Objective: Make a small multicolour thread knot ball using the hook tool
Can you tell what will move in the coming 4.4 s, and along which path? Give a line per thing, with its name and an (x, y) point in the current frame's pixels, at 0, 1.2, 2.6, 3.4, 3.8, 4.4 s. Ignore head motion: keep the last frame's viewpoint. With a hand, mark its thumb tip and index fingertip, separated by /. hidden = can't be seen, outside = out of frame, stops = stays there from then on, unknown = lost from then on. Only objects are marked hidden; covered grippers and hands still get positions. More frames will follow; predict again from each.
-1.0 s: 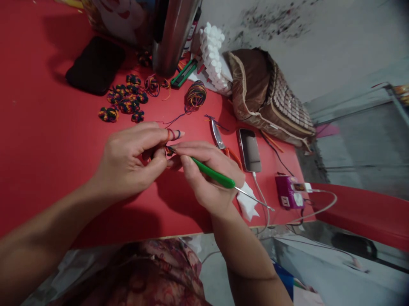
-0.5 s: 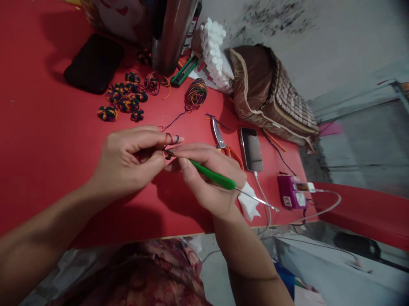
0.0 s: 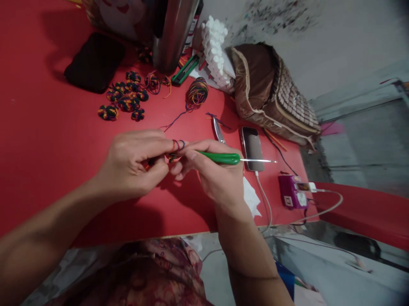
green-handled crochet hook: (220, 158) (215, 151) (207, 133) (204, 126) (206, 140) (212, 157)
multicolour thread knot piece: (160, 160) (167, 163) (166, 151) (163, 149) stops
left hand: (169, 155)/(185, 168) (178, 152)/(179, 134) (175, 135)/(165, 143) (173, 134)/(162, 141) (174, 134)/(164, 141) (182, 147)/(168, 138)
right hand: (182, 150)/(179, 153) (188, 143)/(178, 143) (164, 146)/(177, 138) (176, 140)/(179, 145) (172, 148)/(176, 136) (182, 147)/(180, 142)

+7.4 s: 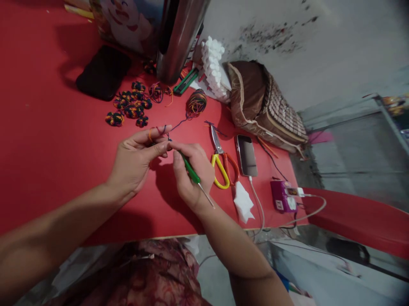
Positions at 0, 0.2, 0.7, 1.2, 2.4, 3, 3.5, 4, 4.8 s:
green-handled crochet hook: (191, 171) (183, 174) (191, 171) (191, 173) (201, 169) (203, 169) (207, 171) (212, 166) (205, 151)
multicolour thread knot piece: (165, 148) (164, 150) (165, 148) (163, 147) (162, 140) (160, 138) (158, 140) (162, 147) (167, 145)
left hand: (173, 143)/(167, 129) (170, 142)/(166, 129) (175, 145)/(170, 128) (174, 144)/(169, 128) (174, 139)/(171, 123) (171, 140)/(170, 123) (169, 139)/(167, 131) (175, 147)/(170, 137) (179, 149)/(176, 133)
right hand: (174, 154)/(166, 146) (171, 155)/(164, 145) (175, 154)/(167, 148) (175, 155)/(166, 150) (182, 158)/(178, 146) (183, 157)/(177, 147) (185, 160)/(177, 154) (188, 161)/(182, 153) (194, 142)/(186, 143)

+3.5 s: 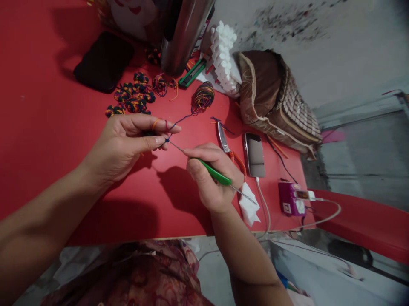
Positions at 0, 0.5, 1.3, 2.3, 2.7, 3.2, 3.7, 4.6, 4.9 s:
green-handled crochet hook: (214, 173) (220, 168) (212, 151) (212, 154) (197, 144) (191, 147) (193, 148) (207, 146) (214, 150)
multicolour thread knot piece: (160, 138) (165, 145) (171, 143) (172, 149) (176, 141) (170, 145) (171, 146) (183, 145) (191, 151)
left hand: (173, 137)/(171, 127) (179, 146)/(174, 134) (183, 147)/(180, 129) (185, 151)/(180, 132) (183, 143)/(176, 133) (187, 146)/(172, 140) (183, 147)/(172, 141) (173, 131)/(173, 134) (158, 120)/(159, 118)
right hand: (190, 160)/(182, 154) (194, 162)/(187, 152) (201, 141)/(191, 142) (197, 142)/(189, 146) (194, 136)/(190, 137) (188, 139)/(185, 140) (187, 140)/(185, 142) (204, 137)/(202, 139) (221, 142)/(212, 142)

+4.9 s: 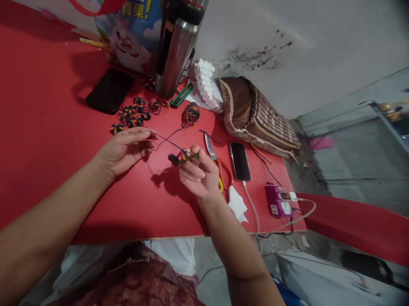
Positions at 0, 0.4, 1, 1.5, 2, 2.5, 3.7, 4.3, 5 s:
green-handled crochet hook: (196, 156) (198, 152) (193, 156) (194, 157) (197, 158) (196, 162) (187, 169) (179, 165) (168, 165)
multicolour thread knot piece: (178, 158) (179, 145) (172, 151) (167, 155) (167, 158) (162, 160) (158, 160) (156, 157) (154, 154)
left hand: (153, 135)/(154, 133) (151, 130)/(152, 135) (172, 151)/(170, 147) (170, 150)/(169, 152) (170, 150)/(166, 150) (175, 151)/(169, 154) (173, 148)/(167, 159) (167, 149)/(159, 152) (165, 145)/(157, 146)
right hand: (200, 150)/(194, 151) (201, 144)/(197, 144) (182, 148)/(178, 149) (182, 149)/(178, 148) (181, 148)/(177, 147) (178, 150)/(174, 150) (172, 158)/(164, 147) (179, 155)/(178, 155) (206, 165)/(208, 153)

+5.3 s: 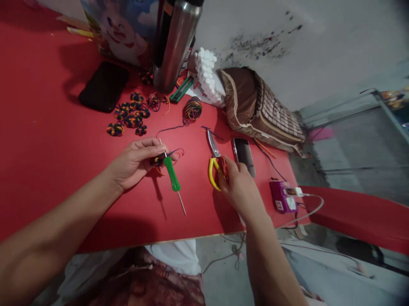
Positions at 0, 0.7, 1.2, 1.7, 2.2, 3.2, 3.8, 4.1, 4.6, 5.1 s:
green-handled crochet hook: (172, 174) (172, 167) (172, 171) (170, 169) (168, 160) (196, 157) (185, 158) (187, 161) (190, 156) (190, 158)
multicolour thread knot piece: (157, 160) (156, 155) (158, 157) (156, 156) (151, 150) (169, 156) (171, 163) (171, 167) (169, 166) (168, 161)
yellow and orange scissors: (217, 157) (216, 184) (206, 182) (203, 184) (209, 179) stops
left hand: (169, 147)/(162, 151) (168, 143)/(159, 147) (170, 146)/(162, 151) (169, 145)/(160, 148) (160, 139)/(153, 141) (176, 152)/(174, 135) (177, 157)/(181, 153) (177, 157)/(172, 161) (175, 153)/(167, 155) (174, 153)/(174, 148)
right hand: (221, 173)/(223, 157) (235, 203)/(209, 193) (222, 203)/(197, 188) (202, 207)/(194, 185) (197, 190)/(208, 178) (187, 152)/(183, 146) (187, 154)/(183, 154) (189, 156)/(184, 157) (194, 148)/(187, 152) (194, 145)/(182, 154)

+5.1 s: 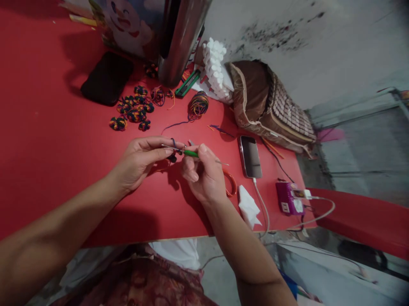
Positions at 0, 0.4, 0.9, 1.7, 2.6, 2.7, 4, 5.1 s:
green-handled crochet hook: (194, 155) (194, 156) (198, 157) (201, 156) (207, 163) (206, 163) (208, 162) (213, 160)
multicolour thread knot piece: (172, 157) (167, 158) (164, 158) (172, 157) (178, 166) (178, 166) (181, 165) (188, 165)
left hand: (179, 149)/(178, 144) (181, 151)/(179, 145) (176, 146)/(179, 137) (173, 145)/(175, 155) (188, 164)/(181, 161) (189, 164)/(181, 161) (175, 143)/(170, 150) (172, 136)/(178, 139)
right hand: (200, 142)/(186, 150) (203, 144)/(184, 151) (208, 146)/(188, 147) (217, 138)/(191, 146) (188, 160)/(190, 152) (186, 161)/(188, 150) (189, 156)/(189, 152) (196, 155)/(199, 150)

